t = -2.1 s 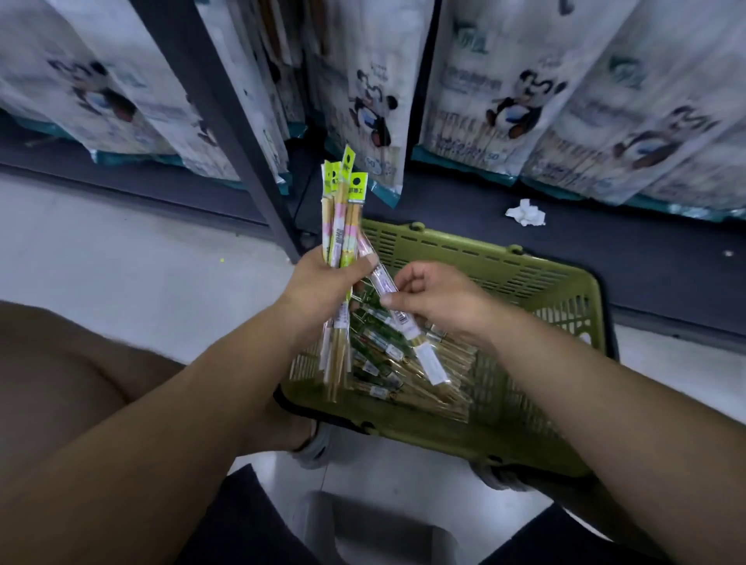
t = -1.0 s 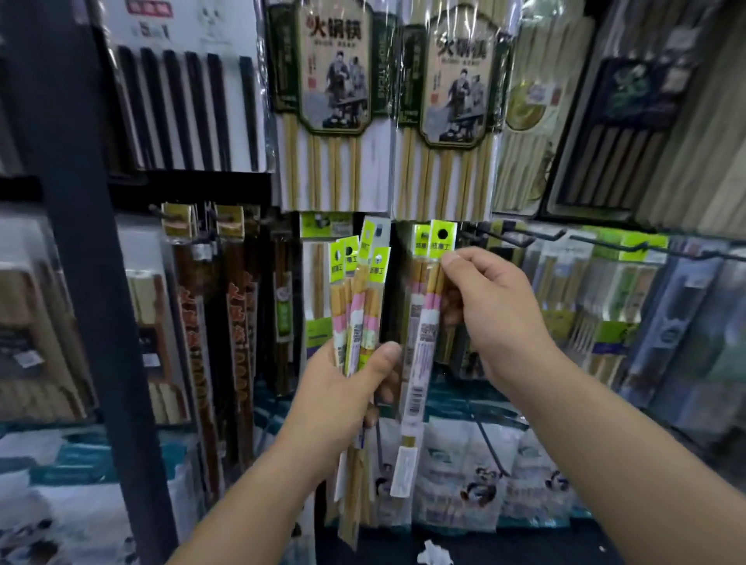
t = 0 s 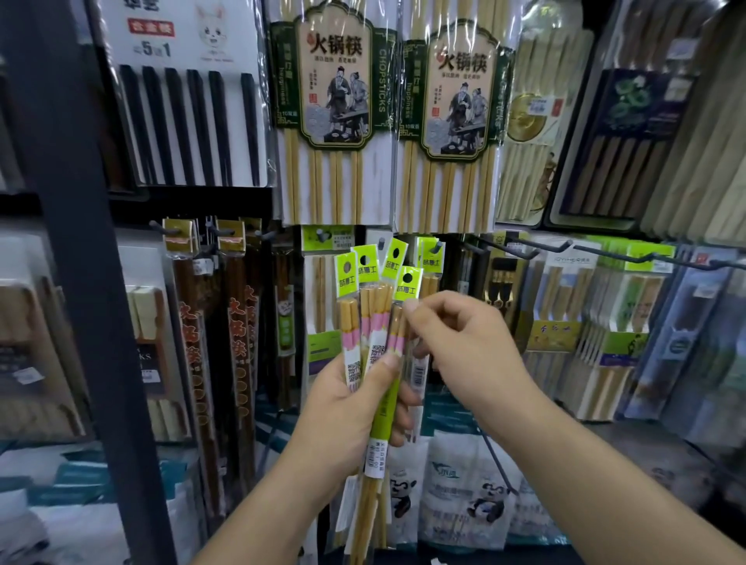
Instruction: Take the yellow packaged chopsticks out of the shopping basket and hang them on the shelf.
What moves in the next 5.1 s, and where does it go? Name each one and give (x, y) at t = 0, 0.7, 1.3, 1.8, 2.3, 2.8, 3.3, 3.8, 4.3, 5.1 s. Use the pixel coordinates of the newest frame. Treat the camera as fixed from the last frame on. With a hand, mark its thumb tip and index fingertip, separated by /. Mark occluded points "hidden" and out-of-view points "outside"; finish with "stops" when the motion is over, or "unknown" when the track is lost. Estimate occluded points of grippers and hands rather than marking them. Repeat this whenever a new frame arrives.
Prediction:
bunch of yellow chopstick packs: (366, 396) (360, 406) (362, 406) (361, 405) (365, 412) (366, 404) (369, 402) hidden hidden hidden
yellow chopstick pack: (384, 408) (427, 377) (416, 360) (416, 360) hidden hidden hidden hidden hidden hidden
yellow chopstick pack: hidden (362, 400) (381, 400) (429, 386) (429, 381) (423, 362) hidden hidden hidden hidden
yellow chopstick pack: hidden hidden (369, 406) (368, 405) (374, 412) (377, 404) (392, 405) (423, 371) (416, 366) hidden
yellow chopstick pack: hidden hidden hidden hidden (353, 400) (352, 398) (362, 402) (357, 402) (369, 414) (422, 366)
left hand: (395, 352)/(401, 364) (379, 356)/(383, 383) (410, 378)/(406, 394) (370, 355)/(379, 379) (373, 364)/(384, 387) (377, 367)/(388, 369) (395, 378)/(403, 373) (386, 367)/(387, 386) (377, 367)/(384, 385) (417, 381)/(427, 377)
right hand: (407, 299)/(405, 322) (444, 268)/(431, 292) (410, 292)/(415, 323) (447, 255)/(435, 290) (441, 251)/(438, 289) (439, 273)/(436, 297) (420, 296)/(410, 323) (447, 254)/(431, 285) (440, 268)/(431, 294) (444, 252)/(436, 273)

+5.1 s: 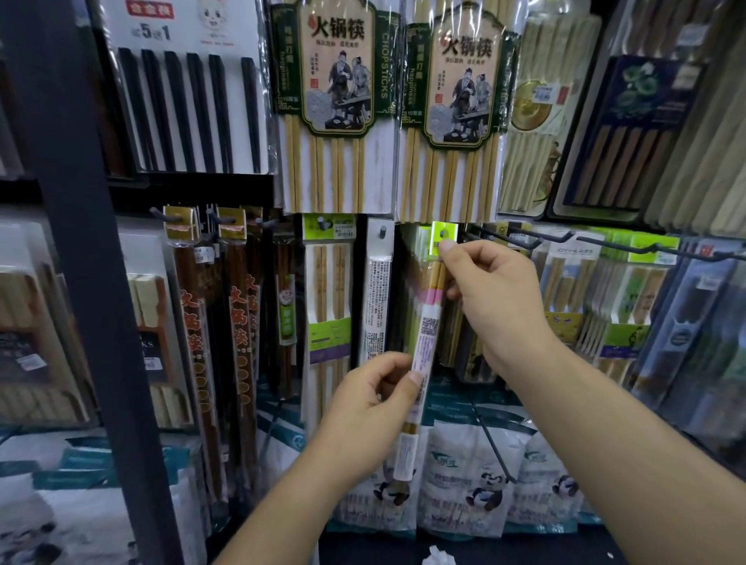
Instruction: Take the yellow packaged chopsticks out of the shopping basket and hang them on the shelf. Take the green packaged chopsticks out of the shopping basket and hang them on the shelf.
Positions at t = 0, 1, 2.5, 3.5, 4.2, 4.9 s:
left hand: (417, 370)/(427, 366) (429, 283)/(402, 268) outside outside outside outside
right hand: (446, 241)/(437, 263) (440, 288)/(414, 276) outside outside outside outside

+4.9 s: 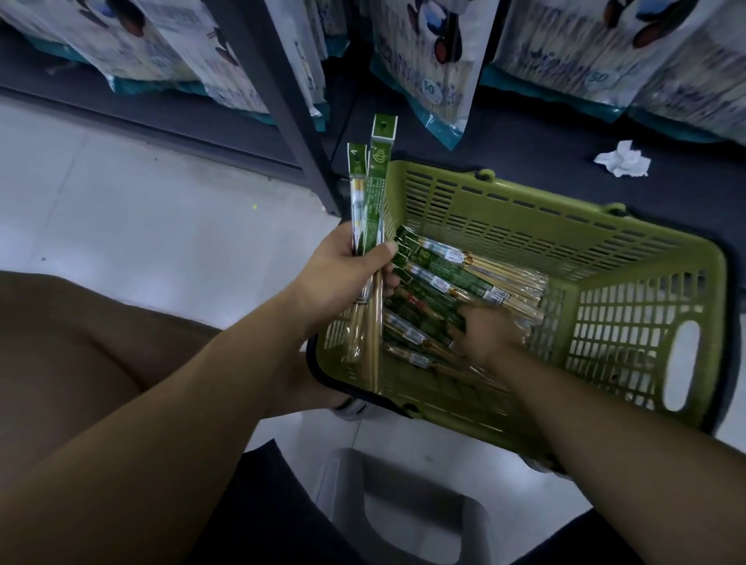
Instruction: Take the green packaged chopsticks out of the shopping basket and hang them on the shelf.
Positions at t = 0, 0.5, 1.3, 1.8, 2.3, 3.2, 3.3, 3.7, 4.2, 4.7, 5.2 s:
bunch of green chopstick packs: (368, 256) (365, 269) (342, 274) (344, 273) (369, 262) hidden hidden hidden hidden hidden hidden
left hand: (390, 243)/(385, 245) (409, 247)/(382, 234) (376, 235)/(356, 229) (377, 238)/(364, 236) (413, 228)/(384, 221) unknown
right hand: (449, 328)/(458, 316) (446, 281)/(452, 284) (434, 327)/(440, 310) (437, 342)/(445, 331) (441, 276)/(447, 283) unknown

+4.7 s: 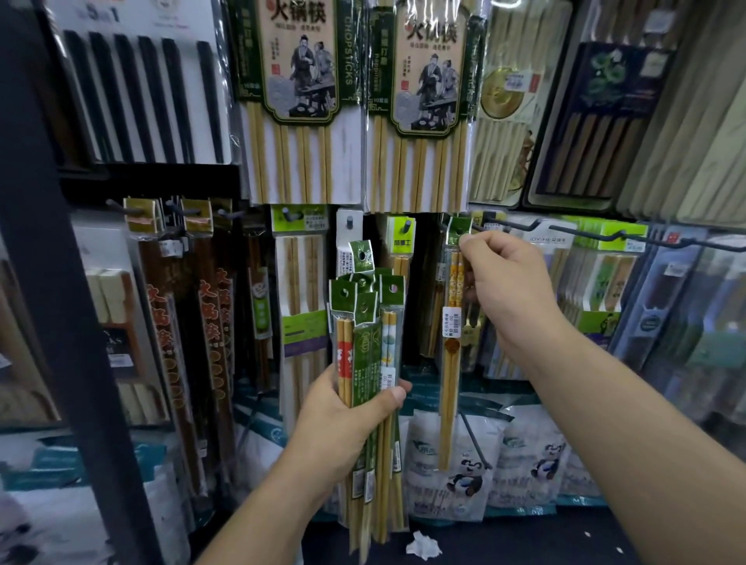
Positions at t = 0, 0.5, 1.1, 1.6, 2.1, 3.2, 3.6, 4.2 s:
bunch of green chopstick packs: (368, 402) (366, 407) (372, 410) (366, 411) (360, 410) stops
green chopstick pack, orange print: (451, 340) (438, 331) (448, 327) (448, 327) (448, 327) hidden hidden hidden
green chopstick pack: hidden hidden hidden (425, 396) (454, 357) (433, 340) stops
green chopstick pack, blue print: (389, 396) (388, 395) (392, 403) (390, 405) (382, 403) (390, 406) (415, 387) (448, 349)
right hand: (463, 237)/(451, 257) (456, 238)/(445, 264) (401, 319)/(405, 323) (426, 290)/(419, 310) (462, 236)/(456, 269) (404, 304)/(398, 317) (421, 286)/(412, 298) (462, 236)/(455, 264)

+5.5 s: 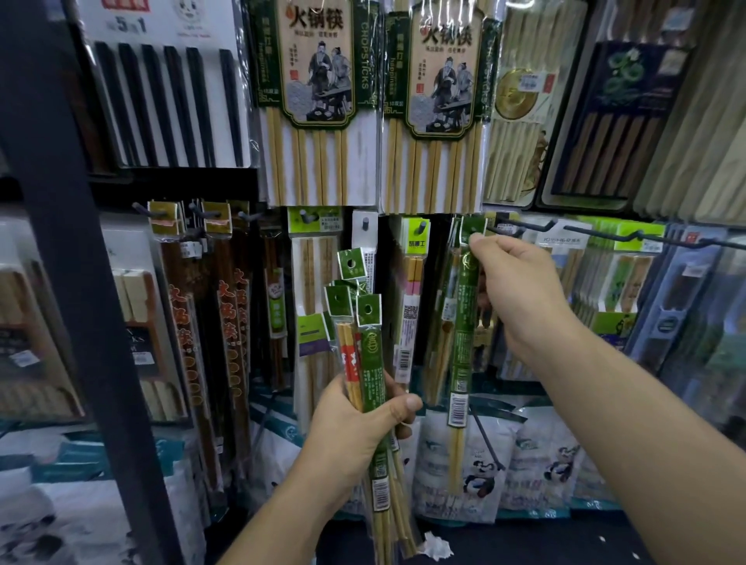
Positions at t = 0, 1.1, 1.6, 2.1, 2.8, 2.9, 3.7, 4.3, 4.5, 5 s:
green chopstick pack: (463, 350) (454, 290) hidden hidden hidden hidden hidden hidden hidden hidden
green chopstick pack: (377, 425) (397, 412) (457, 344) (457, 343) (455, 297) (455, 297) (455, 297) hidden hidden hidden
green chopstick pack: hidden hidden hidden hidden (394, 380) (399, 379) (475, 353) (454, 326) stops
green chopstick pack, red print: hidden hidden hidden hidden (384, 423) (385, 422) (379, 414) (384, 415) (399, 405) (406, 397)
green chopstick pack, red print: hidden hidden hidden hidden hidden hidden (361, 420) (362, 421) (372, 412) (375, 410)
left hand: (418, 403)/(393, 390) (389, 364)/(398, 381) (389, 369)/(406, 397) (390, 372)/(405, 397) (400, 380)/(403, 385) (398, 379)/(402, 384) (391, 374)/(397, 389) (403, 379)/(395, 390) (425, 376)/(412, 376) (415, 367)/(418, 379)
right hand: (472, 233)/(458, 265) (415, 304)/(406, 319) (481, 237)/(475, 259) (476, 239)/(467, 262) (387, 312)/(387, 314) (392, 310)/(392, 321) (484, 236)/(478, 272) (477, 253)/(482, 268) (415, 306)/(413, 310) (414, 307)/(416, 315)

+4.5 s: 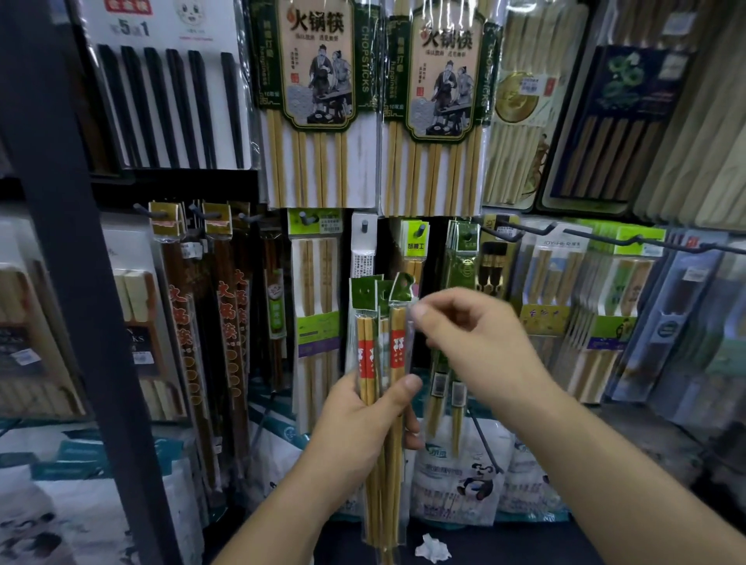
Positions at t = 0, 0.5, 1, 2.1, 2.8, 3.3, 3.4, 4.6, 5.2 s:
green chopstick pack, red print: (395, 408) (403, 400) (475, 354) (478, 361) (456, 333) (460, 291) (460, 291) hidden hidden
green chopstick pack, red print: (369, 414) (372, 412) (365, 418) (370, 412) (375, 403) (385, 407) (394, 392) (461, 360) (451, 322)
left hand: (423, 379)/(410, 379) (413, 369)/(416, 382) (401, 371)/(406, 401) (405, 367)/(404, 381) (394, 356)/(399, 378) (382, 349)/(402, 367) (373, 353)/(384, 353) (393, 365)/(396, 389) (390, 362)/(399, 377)
right hand: (413, 309)/(411, 313) (413, 309)/(414, 318) (480, 230)/(466, 257) (477, 238)/(472, 273) (475, 256)/(485, 274) (403, 311)/(406, 332) (418, 298)/(413, 316) (470, 245)/(467, 276) (465, 262)/(472, 286)

